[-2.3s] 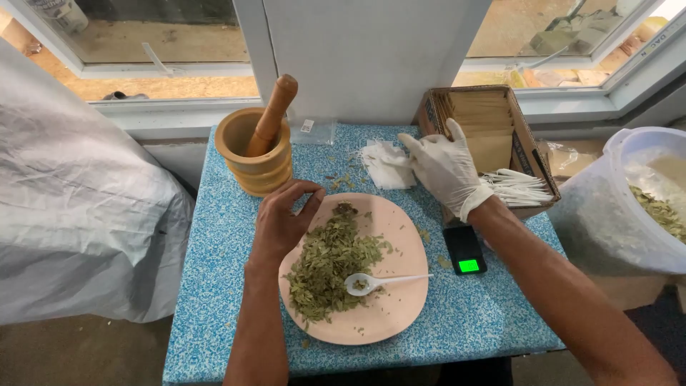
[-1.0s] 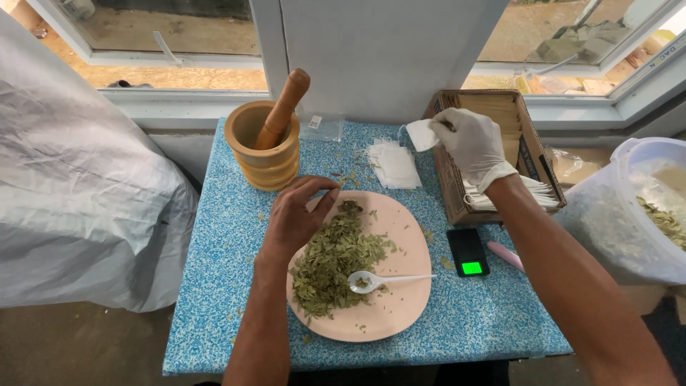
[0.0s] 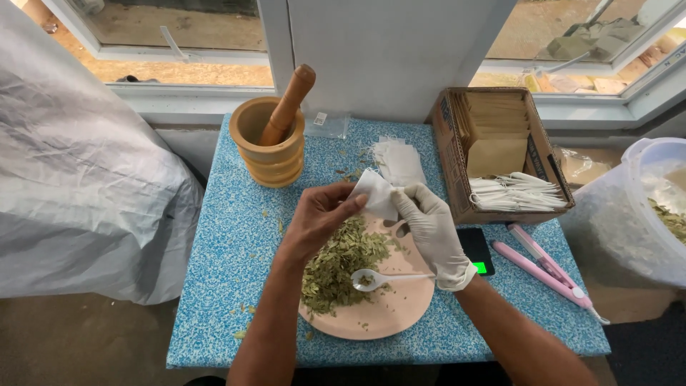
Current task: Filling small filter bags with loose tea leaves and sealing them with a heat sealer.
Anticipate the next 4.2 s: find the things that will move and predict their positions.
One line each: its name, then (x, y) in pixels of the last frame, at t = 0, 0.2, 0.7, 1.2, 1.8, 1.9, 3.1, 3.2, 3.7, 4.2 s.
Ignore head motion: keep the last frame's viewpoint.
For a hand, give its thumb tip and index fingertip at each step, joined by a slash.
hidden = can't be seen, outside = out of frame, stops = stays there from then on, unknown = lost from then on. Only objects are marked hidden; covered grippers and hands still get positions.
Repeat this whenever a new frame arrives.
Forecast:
white filter bag: (375, 194) (370, 207) (373, 214) (393, 216) (378, 209) (377, 207) (376, 196) (374, 197) (379, 252) (373, 247)
left hand: (371, 201)/(374, 192) (361, 195)/(355, 207) (366, 198)/(357, 232) (378, 225)/(386, 204) (372, 216)/(367, 216) (378, 221)/(368, 212) (362, 212)/(360, 201) (363, 217)/(361, 206) (387, 282)/(387, 213) (369, 248)/(366, 236)
right hand: (392, 192)/(389, 202) (400, 191)/(406, 174) (385, 223)/(388, 216) (406, 218)/(407, 212) (388, 229)/(389, 221) (382, 228)/(382, 222) (383, 223)/(398, 177) (388, 219)/(391, 178) (397, 240)/(367, 194) (389, 231)/(394, 222)

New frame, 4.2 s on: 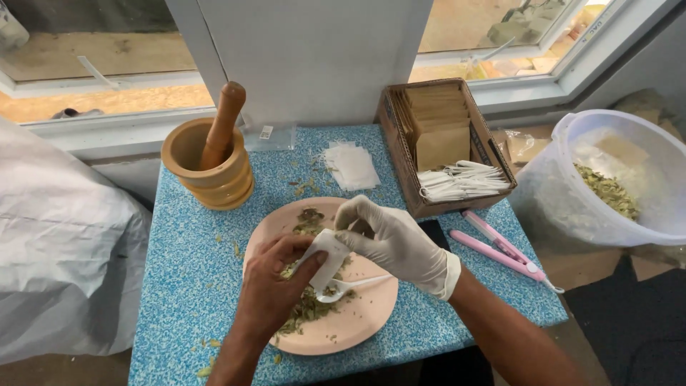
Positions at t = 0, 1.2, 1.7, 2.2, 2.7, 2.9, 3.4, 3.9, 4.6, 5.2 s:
white filter bag: (326, 257) (331, 228) (313, 228) (291, 235) (285, 245) (282, 249) (273, 239) (272, 224) (289, 241) (294, 253)
white plastic spoon: (347, 286) (347, 286) (347, 286) (347, 286) (343, 286) (345, 287) (382, 228) (352, 247) (374, 246) (395, 272)
left hand: (323, 258)/(320, 247) (339, 238)/(331, 188) (321, 240)/(316, 203) (306, 247)/(297, 208) (306, 250)/(290, 216) (300, 257)/(286, 221) (290, 244)/(278, 208) (291, 228)/(279, 198) (311, 246)/(302, 214) (313, 263)/(303, 232)
right hand: (337, 239)/(341, 230) (339, 241)/(326, 226) (330, 236)/(317, 218) (473, 242)/(462, 232) (362, 285)/(366, 271) (352, 288)/(357, 277) (393, 220)/(396, 225) (358, 244)/(360, 242) (384, 245)/(376, 242) (406, 268)/(403, 268)

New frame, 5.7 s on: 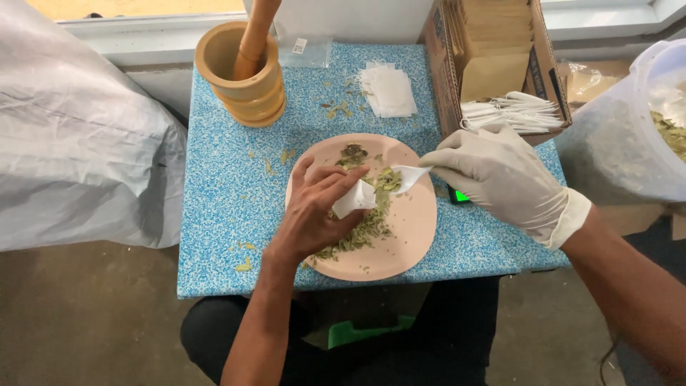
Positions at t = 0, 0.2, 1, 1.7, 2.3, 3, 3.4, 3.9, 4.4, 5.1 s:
white filter bag: (355, 198) (355, 201) (346, 185) (321, 175) (347, 195) (353, 194) (338, 183) (328, 176) (338, 182) (347, 192)
white plastic spoon: (416, 173) (401, 173) (416, 165) (384, 211) (418, 173) (375, 179) (401, 168) (398, 233) (399, 202) (378, 168)
left hand: (367, 213)/(366, 166) (369, 214)/(367, 167) (360, 196)/(354, 168) (340, 188)/(329, 159) (361, 209)/(357, 173) (362, 211)/(362, 168) (350, 197)/(344, 162) (345, 188)/(334, 157) (356, 197)/(346, 163) (361, 202)/(356, 163)
right hand: (435, 170)/(421, 162) (411, 170)/(407, 162) (450, 151)/(439, 165) (390, 209)/(393, 206) (432, 173)/(424, 171) (392, 165)/(398, 176) (420, 152)/(428, 162) (407, 230)/(411, 229) (411, 200)/(401, 200) (402, 155)/(401, 165)

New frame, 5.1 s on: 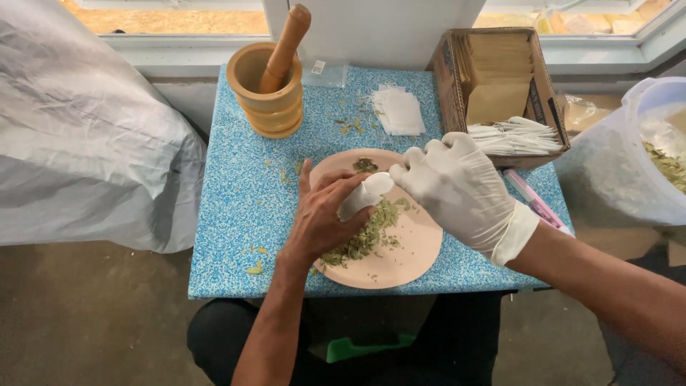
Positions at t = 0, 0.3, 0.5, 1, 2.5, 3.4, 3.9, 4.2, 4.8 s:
white filter bag: (358, 200) (339, 180) (342, 179) (389, 180) (462, 191) stops
white plastic spoon: (389, 179) (407, 190) (392, 232) (384, 230) stops
left hand: (371, 210)/(368, 173) (355, 191)/(344, 161) (359, 182)/(343, 155) (408, 194)/(389, 157) (313, 164)/(308, 153) (302, 150)/(305, 147) (286, 149)/(295, 149) (294, 148)/(299, 145) (279, 131)/(297, 140)
right hand: (413, 167)/(412, 175) (423, 193)/(421, 190) (399, 234)/(398, 227) (397, 199)/(402, 189) (542, 156)/(531, 140) (514, 85)/(503, 78) (538, 84)/(525, 73) (518, 88)/(505, 80) (496, 93)/(481, 85)

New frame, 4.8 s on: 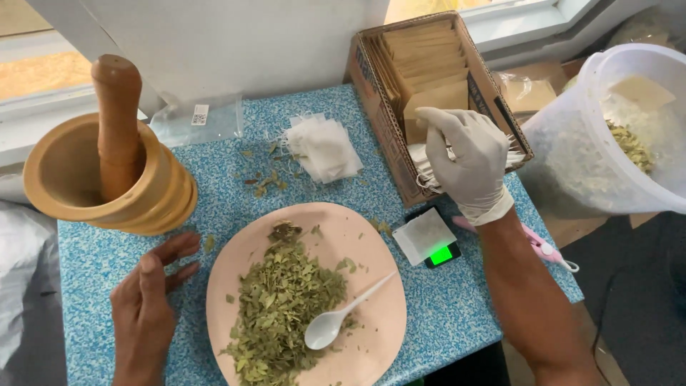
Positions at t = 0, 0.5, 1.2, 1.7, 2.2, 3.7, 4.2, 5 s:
left hand: (150, 253)/(192, 238) (138, 260)/(184, 247) (123, 274)/(175, 248) (126, 273)/(180, 250) (140, 268)/(190, 247) (151, 271)/(198, 239) (156, 275)/(198, 245) (158, 280)/(202, 250)
right hand: (439, 120)/(419, 115) (430, 123)/(418, 119) (442, 131)/(423, 123) (443, 137)/(421, 126) (447, 154)/(422, 123) (438, 141)/(402, 129) (440, 134)/(407, 130) (442, 132)/(413, 126)

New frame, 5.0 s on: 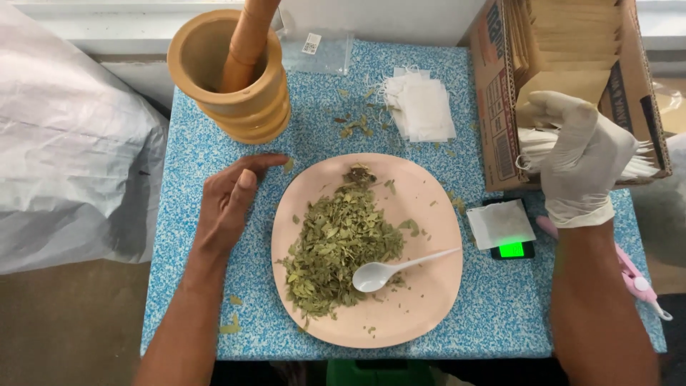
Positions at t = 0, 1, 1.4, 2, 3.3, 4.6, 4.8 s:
white filter bag: (499, 224) (499, 224) (499, 224) (487, 217) (445, 234) (405, 216) (399, 220)
pink heat sealer: (622, 263) (622, 263) (622, 263) (622, 263) (622, 263) (601, 252) (624, 256)
left hand: (252, 172)/(287, 163) (263, 167)/(285, 164) (256, 169)/(280, 162) (242, 160)/(275, 156) (435, 230)/(432, 213) (372, 219)/(371, 215) (362, 216)/(363, 213)
right hand: (576, 107)/(538, 97) (574, 205)/(543, 189) (538, 239)/(530, 221) (481, 240)/(491, 233) (465, 226)/(465, 213) (584, 273)/(608, 256) (618, 286)/(624, 242)

